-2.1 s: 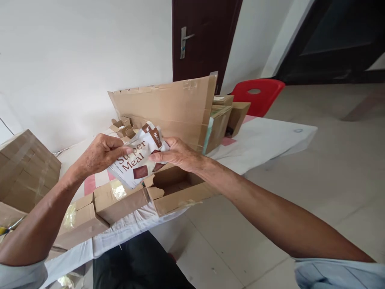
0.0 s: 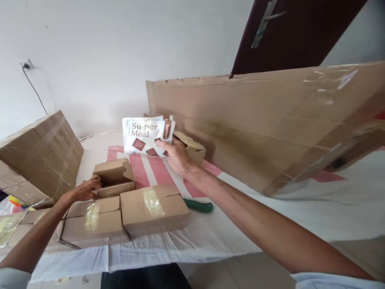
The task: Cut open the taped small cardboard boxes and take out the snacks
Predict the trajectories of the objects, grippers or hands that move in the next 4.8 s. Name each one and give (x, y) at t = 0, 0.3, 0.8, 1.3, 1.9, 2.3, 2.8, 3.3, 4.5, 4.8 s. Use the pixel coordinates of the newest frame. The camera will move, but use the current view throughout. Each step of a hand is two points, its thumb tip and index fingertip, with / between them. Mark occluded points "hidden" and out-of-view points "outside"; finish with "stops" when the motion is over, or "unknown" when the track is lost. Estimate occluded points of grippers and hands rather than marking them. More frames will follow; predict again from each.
white Super Meal pouches: (147, 136) (122, 148) (94, 154) hidden hidden hidden hidden hidden hidden hidden
small open cardboard box: (114, 178) (113, 182) (114, 181) (105, 171) (95, 152) (91, 152) stops
small taped cardboard box: (155, 210) (155, 210) (155, 210) (155, 210) (155, 210) (155, 210) (155, 210) (155, 210) (171, 223) (171, 221)
green utility knife: (198, 206) (198, 206) (198, 206) (198, 206) (198, 206) (198, 206) (198, 206) (209, 183) (169, 202) (187, 197)
left hand: (100, 193)/(101, 190) (108, 168)/(108, 158) (93, 158)/(88, 156) (107, 184)/(107, 171) (102, 155)/(94, 151) (118, 168)/(114, 157) (127, 239)/(125, 196) (142, 233)/(141, 203) (139, 234)/(143, 217) (139, 234)/(143, 215)
right hand: (156, 142)/(155, 139) (130, 153)/(129, 151) (130, 189)/(124, 177) (115, 179)/(112, 173) (191, 182)/(188, 175) (194, 215)/(178, 186) (188, 208)/(181, 190) (214, 188)/(208, 193) (174, 200)/(182, 207) unknown

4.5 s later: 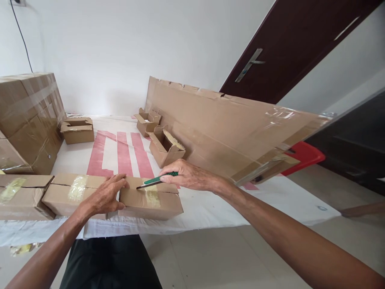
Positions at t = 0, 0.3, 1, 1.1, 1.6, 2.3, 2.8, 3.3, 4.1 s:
small taped cardboard box: (150, 198) (151, 197) (151, 196) (152, 195) (152, 195) (153, 198) (152, 200) (156, 204) (156, 204)
green utility knife: (156, 180) (170, 178) (197, 174) (196, 177) (178, 203) stops
yellow snack box: hidden hidden hidden hidden hidden (145, 193) (145, 193) (158, 169) (112, 133)
left hand: (120, 206)/(128, 192) (120, 206)/(127, 191) (122, 206)/(126, 190) (123, 207)/(127, 192) (131, 185)/(135, 179) (126, 215)/(128, 170) (126, 218)/(129, 173) (132, 186)/(127, 153) (111, 149)/(104, 142)

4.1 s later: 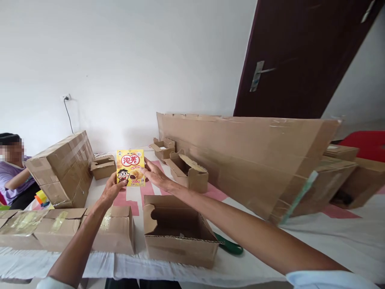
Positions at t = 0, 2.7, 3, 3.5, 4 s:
small taped cardboard box: (177, 233) (130, 178) (116, 179) (109, 170) (111, 162)
yellow snack box: (131, 168) (114, 163) (114, 163) hidden hidden
left hand: (130, 181)/(126, 175) (107, 160)/(106, 164) (117, 195)/(119, 184) (109, 171)/(110, 172) (111, 168)/(108, 158)
right hand: (137, 169)/(135, 157) (137, 168)/(136, 170) (124, 168)/(122, 165) unknown

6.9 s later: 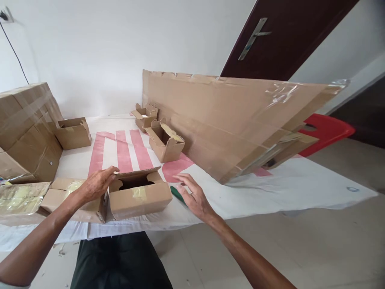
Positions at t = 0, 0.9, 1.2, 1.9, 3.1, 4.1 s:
small green and white pack: hidden hidden (135, 196) hidden (131, 170) (109, 143)
left hand: (115, 175)/(120, 174) (123, 215)/(119, 172) (125, 217)/(118, 172) (127, 216)/(120, 170) (135, 183)/(130, 158) (118, 160)/(109, 134)
right hand: (177, 185)/(171, 179) (145, 204)/(146, 202) (154, 200)/(151, 187) unknown

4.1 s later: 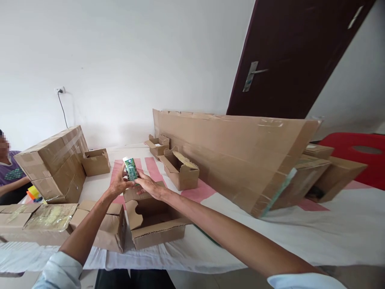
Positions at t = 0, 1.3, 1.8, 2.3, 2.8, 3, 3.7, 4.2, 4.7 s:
small taped cardboard box: (156, 218) (156, 218) (163, 208) (135, 178) (111, 176) (102, 175) (105, 163) (101, 166) (101, 166)
small taped cardboard box: (101, 226) (101, 226) (101, 226) (101, 226) (101, 226) (101, 226) (101, 226) (105, 222) (129, 223)
green utility knife: (206, 234) (206, 234) (206, 234) (206, 234) hidden hidden hidden (203, 225) (152, 207)
small green and white pack: (131, 169) (122, 170) (108, 172) (108, 170) hidden hidden hidden hidden hidden
left hand: (137, 184)/(129, 161) (126, 176)/(126, 170) (106, 176)/(104, 173) unknown
right hand: (133, 182)/(128, 171) (146, 211)/(138, 195) (187, 211)/(177, 216) (149, 181)/(148, 186) (142, 192)/(138, 188) (182, 201)/(179, 196) unknown

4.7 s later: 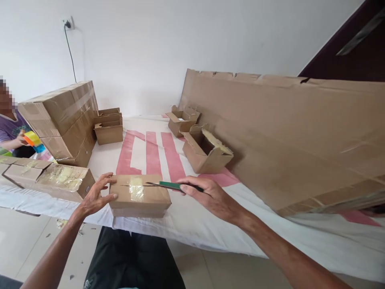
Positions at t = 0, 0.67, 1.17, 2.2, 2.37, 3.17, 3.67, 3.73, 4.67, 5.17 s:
small taped cardboard box: (140, 195) (138, 197) (139, 196) (138, 191) (137, 191) (138, 194) (141, 193) (141, 193) (145, 201) (144, 205)
green utility knife: (173, 186) (140, 183) (151, 184) (186, 210) (194, 216) stops
red and clear rice cracker bag: hidden hidden hidden (140, 187) (140, 187) (133, 195) (142, 195) (142, 195) (143, 173) (130, 167)
left hand: (117, 194)/(117, 184) (117, 197)/(116, 190) (118, 197)/(118, 191) (119, 177)/(122, 170) (122, 184)/(121, 171) (124, 200)/(117, 173) (124, 201)/(116, 175) (123, 201)/(115, 175) (118, 195)/(118, 180) (104, 167)/(116, 166)
right hand: (179, 185)/(175, 190) (144, 180)/(150, 189) (155, 181)/(167, 189) (153, 197)/(150, 184) (162, 202)/(157, 203) (143, 195)/(144, 191) (164, 188)/(169, 189) (164, 188)/(168, 189) (162, 159)/(158, 165) (151, 154)/(140, 150)

